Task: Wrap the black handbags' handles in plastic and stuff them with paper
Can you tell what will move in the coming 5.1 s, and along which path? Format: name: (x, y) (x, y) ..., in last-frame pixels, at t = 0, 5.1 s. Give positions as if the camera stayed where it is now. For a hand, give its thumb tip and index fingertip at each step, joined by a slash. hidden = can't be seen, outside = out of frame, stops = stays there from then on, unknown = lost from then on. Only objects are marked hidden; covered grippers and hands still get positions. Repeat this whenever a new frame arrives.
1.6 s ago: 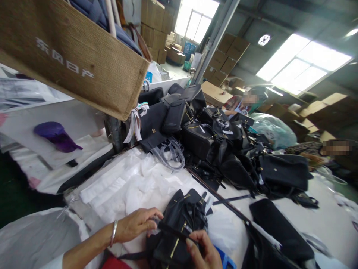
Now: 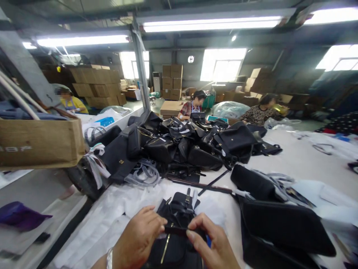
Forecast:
black handbag with gold zipper: (175, 235) (148, 213)
left hand: (161, 226)/(171, 226) (148, 184)/(156, 182)
right hand: (189, 231)/(190, 236) (164, 199)/(166, 203)

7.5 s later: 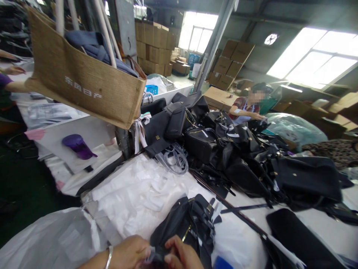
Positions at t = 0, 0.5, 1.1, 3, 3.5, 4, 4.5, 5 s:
black handbag with gold zipper: (185, 226) (189, 220) (179, 231) (188, 244) (188, 244) (188, 244) (188, 244) (177, 243)
long clear plastic sleeve: (150, 256) (163, 227) (154, 224) (165, 204) stops
long clear plastic sleeve: hidden hidden hidden hidden (177, 240) (130, 245) (130, 229) (128, 229)
left hand: (157, 249)/(141, 268) (168, 223)/(167, 227) (141, 246)/(142, 245) (175, 180)/(177, 179) (143, 268)/outside outside/(127, 227) (121, 236)/(111, 242) (126, 234)/(121, 241)
right hand: (166, 262)/(164, 252) (164, 237)/(162, 221) (175, 196)/(173, 198) unknown

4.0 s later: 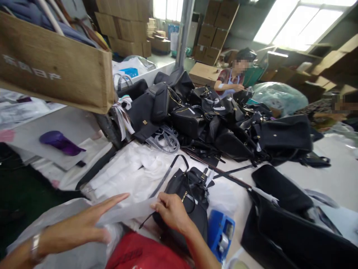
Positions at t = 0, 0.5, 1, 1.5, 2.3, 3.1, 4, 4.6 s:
black handbag with gold zipper: (186, 205) (186, 205) (174, 205) (176, 195) (177, 195) (182, 194) (181, 193) (175, 191)
long clear plastic sleeve: (129, 211) (130, 203) (127, 202) (136, 206) (140, 204) (149, 209) (157, 188) (165, 175)
left hand: (111, 233)/(124, 199) (122, 209)/(115, 216) (126, 206)/(123, 212) (135, 198)/(133, 205) (137, 202)/(134, 207) (149, 209)/(146, 214) (158, 184)/(158, 190) (163, 175)/(164, 178)
right hand: (155, 205)/(161, 209) (143, 216)/(148, 209) (167, 186)/(164, 191) (166, 200)/(160, 199) (166, 205)/(162, 206) (152, 218)/(153, 210) (169, 160)/(170, 165) (170, 167)/(171, 172)

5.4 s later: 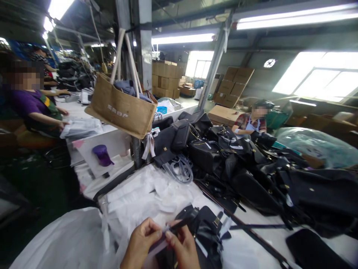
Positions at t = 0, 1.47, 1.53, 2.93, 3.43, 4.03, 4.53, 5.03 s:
black handbag with gold zipper: (196, 238) outside outside (191, 251) outside outside outside (206, 258)
long clear plastic sleeve: (158, 245) outside outside hidden outside outside outside outside
left hand: (163, 232)/(159, 234) outside outside unknown
right hand: (169, 234)/(170, 226) outside outside outside outside outside outside outside

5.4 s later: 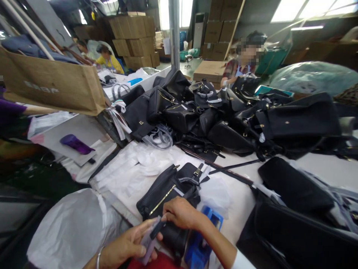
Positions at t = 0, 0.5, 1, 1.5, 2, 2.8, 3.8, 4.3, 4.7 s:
long clear plastic sleeve: (149, 239) (149, 234) (148, 239) (151, 241) (151, 238) (155, 232) (158, 231) (161, 216) hidden
left hand: (147, 252)/(160, 220) (155, 232)/(157, 230) (153, 233)/(155, 230) (153, 243)/(157, 232) (151, 239)/(155, 238) (157, 233)/(159, 225) (157, 225)/(156, 232) (161, 209)/(159, 216) unknown
right hand: (165, 218)/(166, 217) (161, 233)/(159, 224) (159, 237)/(158, 232) (166, 230)/(165, 232) (166, 226)/(166, 217) (166, 233)/(168, 229) (167, 226)/(167, 223) (171, 212)/(175, 211) (178, 202)/(179, 200)

